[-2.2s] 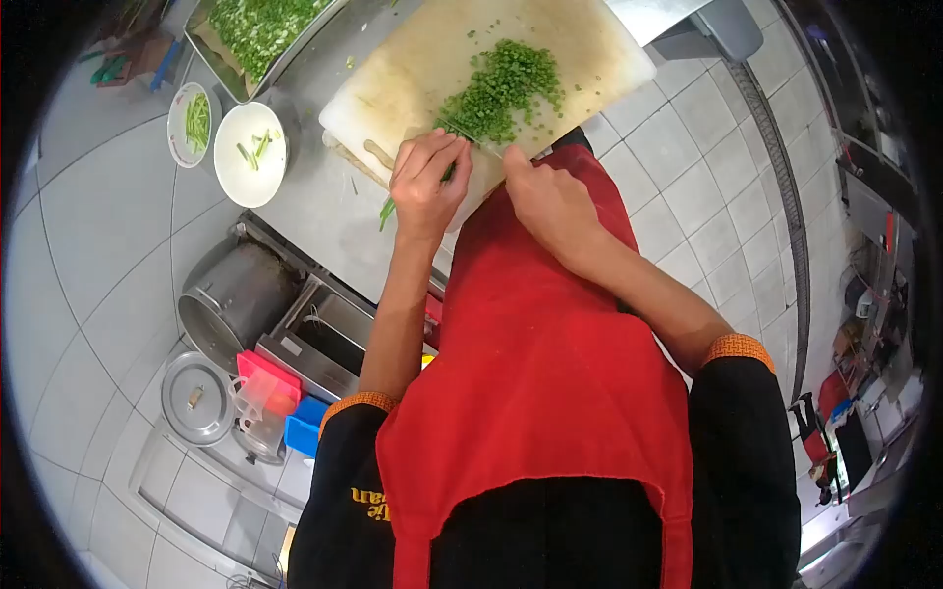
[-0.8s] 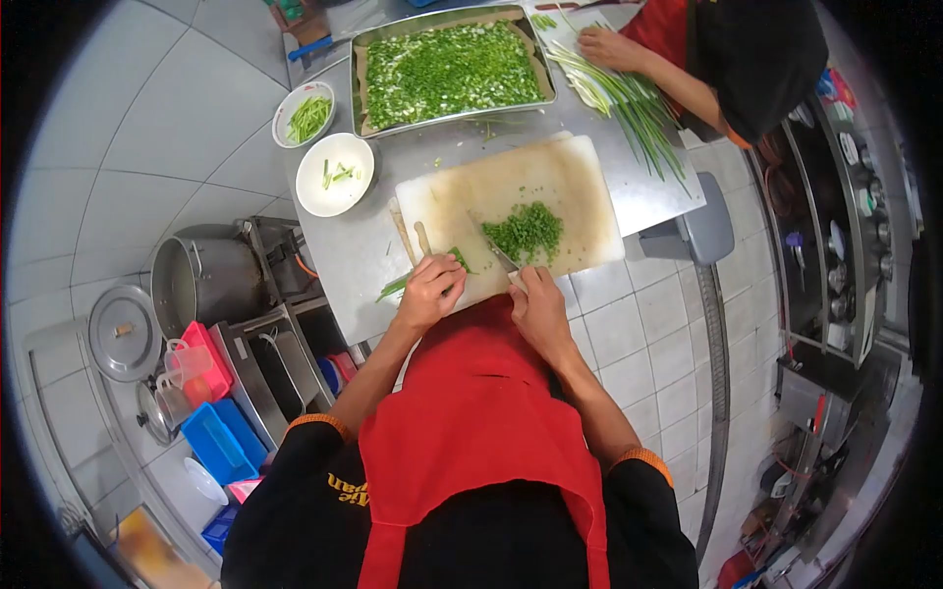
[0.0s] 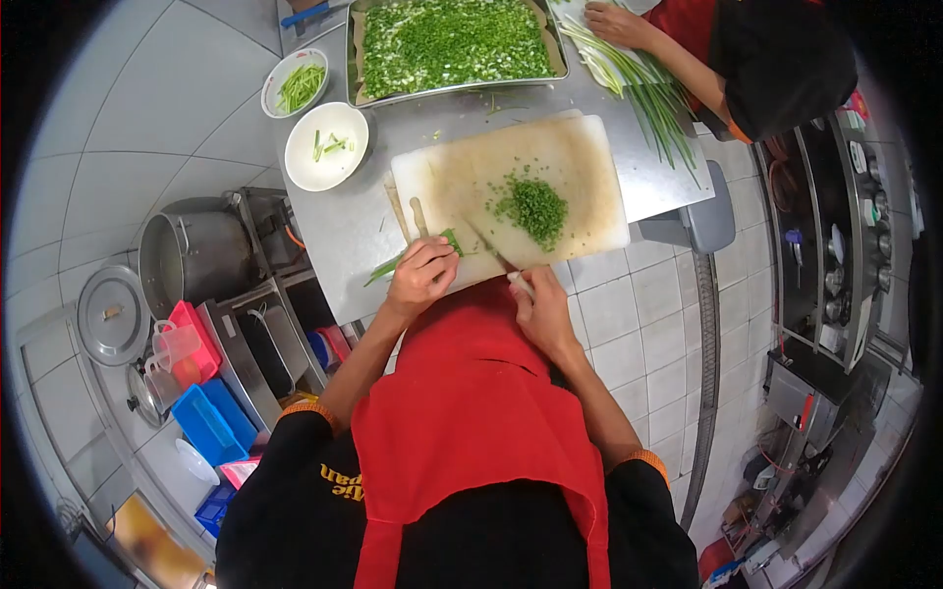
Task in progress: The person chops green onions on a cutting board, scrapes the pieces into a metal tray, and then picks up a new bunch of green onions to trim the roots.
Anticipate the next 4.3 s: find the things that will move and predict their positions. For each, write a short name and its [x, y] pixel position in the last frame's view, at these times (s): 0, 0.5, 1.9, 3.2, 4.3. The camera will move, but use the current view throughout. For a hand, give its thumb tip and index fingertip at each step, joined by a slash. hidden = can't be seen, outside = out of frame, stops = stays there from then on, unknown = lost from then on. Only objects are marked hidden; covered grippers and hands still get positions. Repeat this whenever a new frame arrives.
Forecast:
kitchen knife: [498, 258] [511, 243] hidden [544, 230] [507, 241]
bunch of green onion stalks: [417, 256] [420, 256] [439, 253] [451, 252] [429, 248]
right hand: [517, 287]/[525, 280] [520, 268]/[531, 262] [840, 478]/[846, 476] [542, 242]/[558, 239] [522, 271]/[531, 268]

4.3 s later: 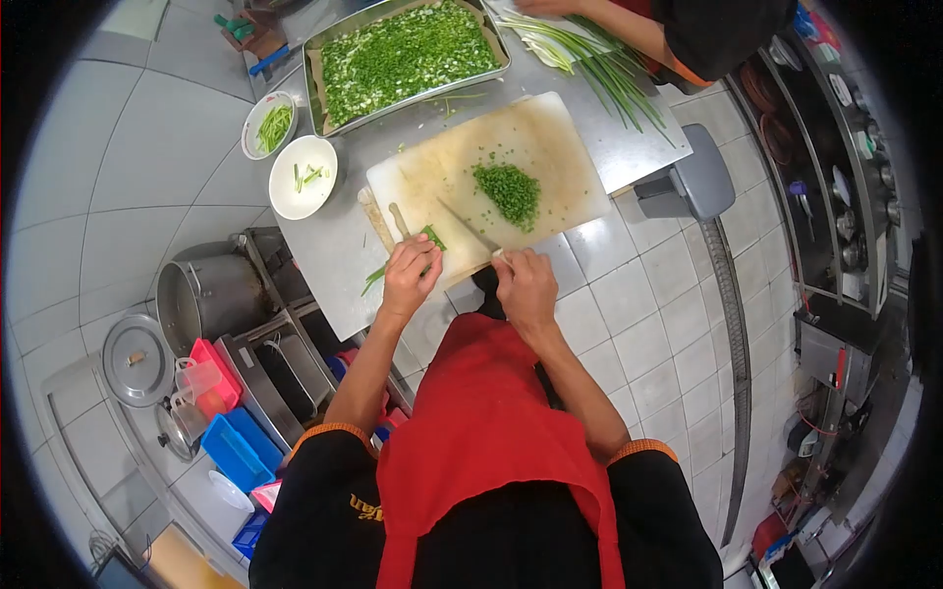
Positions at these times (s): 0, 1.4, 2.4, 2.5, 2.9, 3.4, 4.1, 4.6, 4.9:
kitchen knife: [479, 236] [509, 202] [514, 212] [510, 224] [509, 225] [514, 240] [508, 231] [522, 258] [510, 235]
bunch of green onion stalks: [407, 255] [406, 254] [459, 214] [458, 216] [455, 215] [456, 217] [450, 222] stops
pile of chopped green onions: [510, 193] [530, 163] stops
left hand: [437, 255]/[435, 253] [438, 253]/[436, 249] [493, 216]/[493, 211] stops
right hand: [499, 262]/[507, 258] [524, 227]/[532, 219] [527, 248]/[534, 240] [522, 251]/[529, 248] [522, 257]/[529, 253] [526, 271]/[531, 270] [520, 259]/[525, 258] [534, 292]/[542, 293] [523, 267]/[528, 262]

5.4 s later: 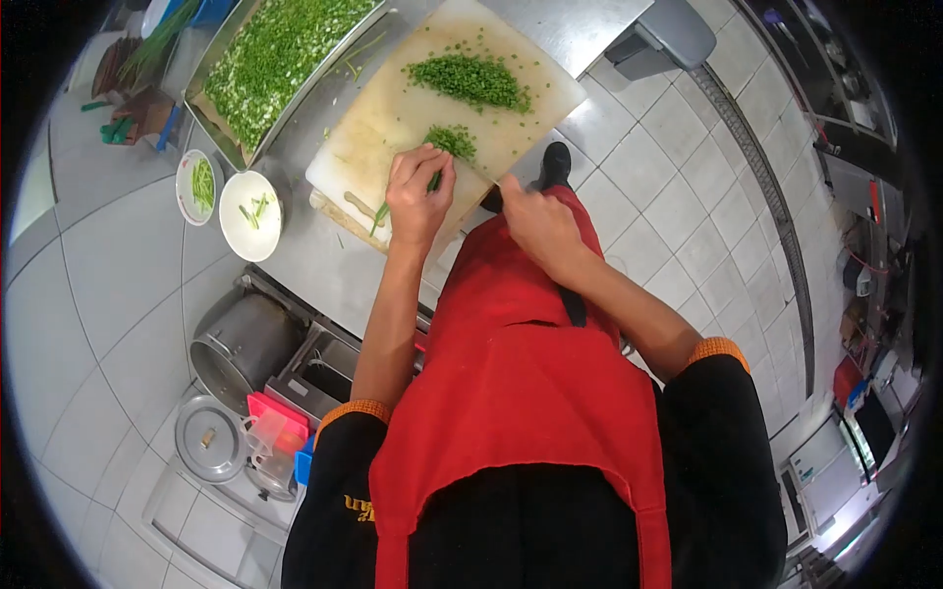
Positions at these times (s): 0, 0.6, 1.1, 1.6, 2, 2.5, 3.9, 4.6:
kitchen knife: [483, 175] [487, 172] [467, 165] [488, 183] [463, 168] [494, 189] [473, 183] [488, 194]
left hand: [447, 160]/[446, 156] [446, 166]/[444, 160] [444, 166]/[445, 160] [440, 166]/[441, 162] [439, 167]/[440, 163] [438, 176]/[439, 170] [435, 175]/[435, 170] [433, 178]/[431, 176]
right hand: [517, 204]/[518, 199] [519, 205]/[520, 198] [497, 197]/[499, 191] [521, 217]/[524, 210] [499, 199]/[499, 189] [524, 221]/[527, 215] [506, 212]/[507, 205] [526, 226]/[531, 222]

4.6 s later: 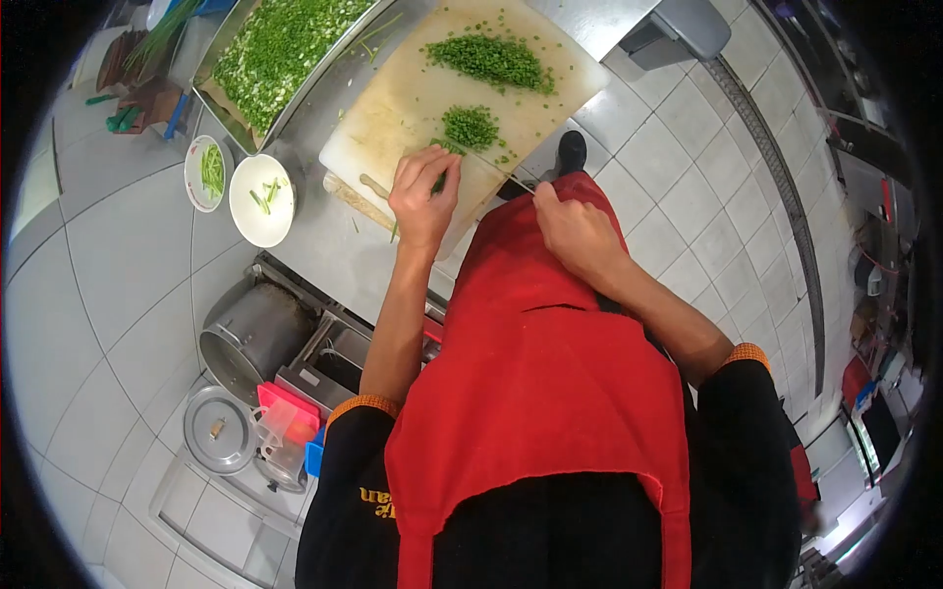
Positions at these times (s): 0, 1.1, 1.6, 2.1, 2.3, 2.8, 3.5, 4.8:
kitchen knife: [510, 177] [518, 187] [521, 176] [501, 171] [488, 176] [483, 175] [480, 173] [497, 187]
left hand: [454, 159]/[452, 157] [452, 162]/[451, 155] [457, 174]/[447, 164] [455, 174]/[451, 165] [448, 180]/[445, 172] [457, 179]/[449, 171] [456, 183]/[448, 177] [449, 179]/[446, 173]
right hand: [549, 210]/[555, 206] [555, 220]/[559, 215] [547, 211]/[557, 206] [533, 205]/[542, 200] [525, 207]/[531, 200] [515, 201]/[519, 196] [515, 201]/[518, 195] [529, 214]/[532, 209]

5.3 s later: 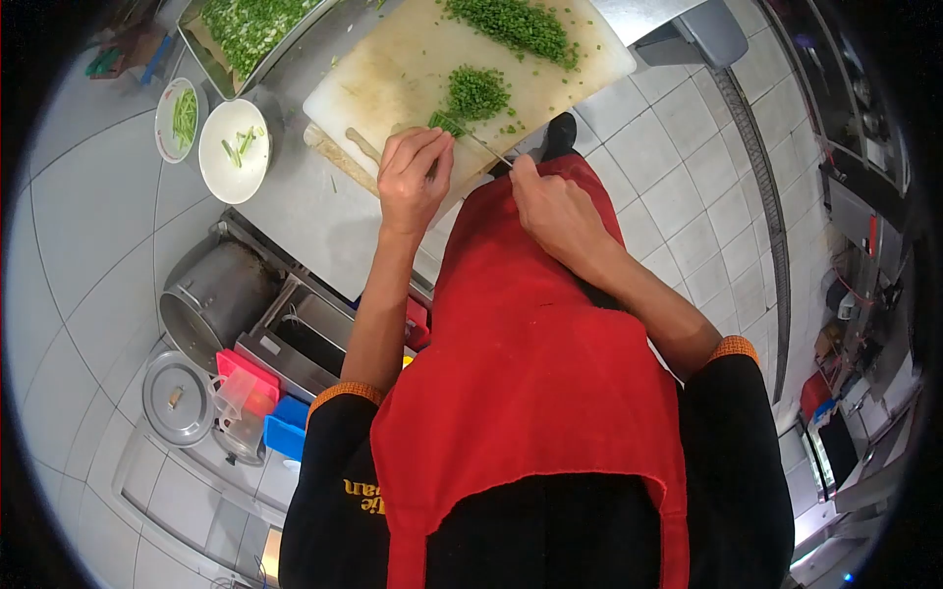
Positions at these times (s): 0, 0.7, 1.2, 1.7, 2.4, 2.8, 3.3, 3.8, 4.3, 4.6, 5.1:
kitchen knife: [495, 153] [505, 168] [486, 158] [501, 167] [469, 153] [503, 175] [481, 165] [500, 176] [481, 169] [472, 162] [491, 173]
bunch of green onion stalks: [426, 155] [424, 156] [424, 158] [425, 158] [421, 161] [418, 158] [420, 164] [418, 164] [420, 169] stops
left hand: [446, 142]/[446, 136] [446, 142]/[445, 136] [446, 141]/[444, 137] [447, 142]/[445, 138] [442, 145]/[442, 140] [442, 151]/[440, 142] [440, 151]/[441, 145] [439, 154]/[440, 145] [435, 154]/[436, 147] [435, 152]/[436, 145] [431, 159]/[430, 151]
right hand: [524, 187]/[532, 180] [539, 209]/[546, 204] [519, 192]/[523, 186] [534, 205]/[540, 200] [499, 182]/[504, 179] [540, 214]/[547, 210] [511, 195]/[517, 190] [540, 214]/[546, 208] [512, 197]/[518, 191] [502, 186]/[506, 180] [526, 206]/[533, 200]

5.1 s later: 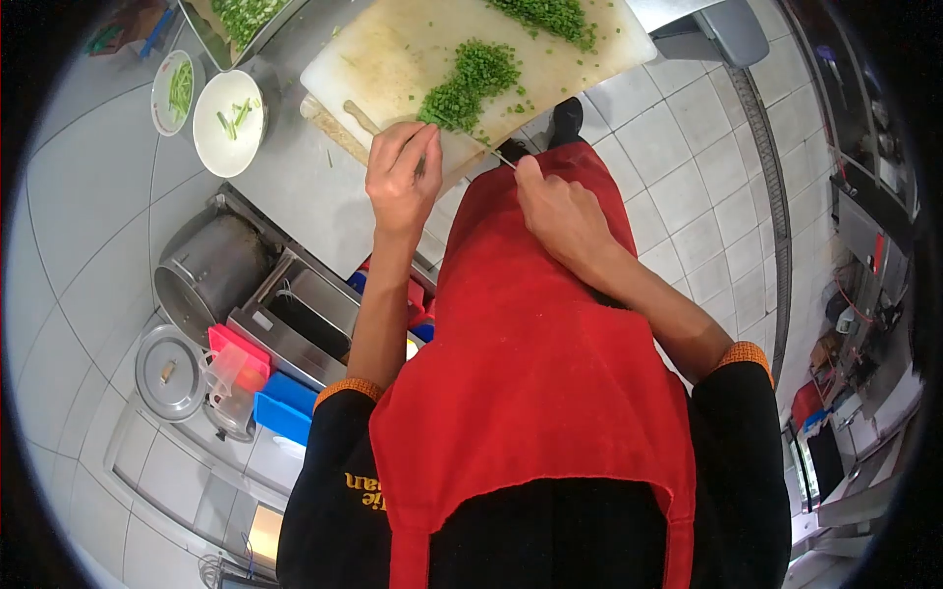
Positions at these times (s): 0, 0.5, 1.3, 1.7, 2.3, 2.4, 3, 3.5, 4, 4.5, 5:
kitchen knife: [495, 153] [467, 141] [477, 150] [486, 158] [475, 154] [471, 153] [491, 167] [458, 152] [493, 170] [453, 154] [490, 170]
right hand: [530, 190]/[538, 185] [502, 167]/[505, 164] [515, 181]/[519, 176] [522, 186]/[525, 183] [514, 186]/[518, 181] [510, 184]/[512, 178] [537, 207]/[540, 202] [495, 180]/[499, 177] [539, 207]/[543, 203] [489, 182]/[495, 177] [534, 206]/[538, 202]

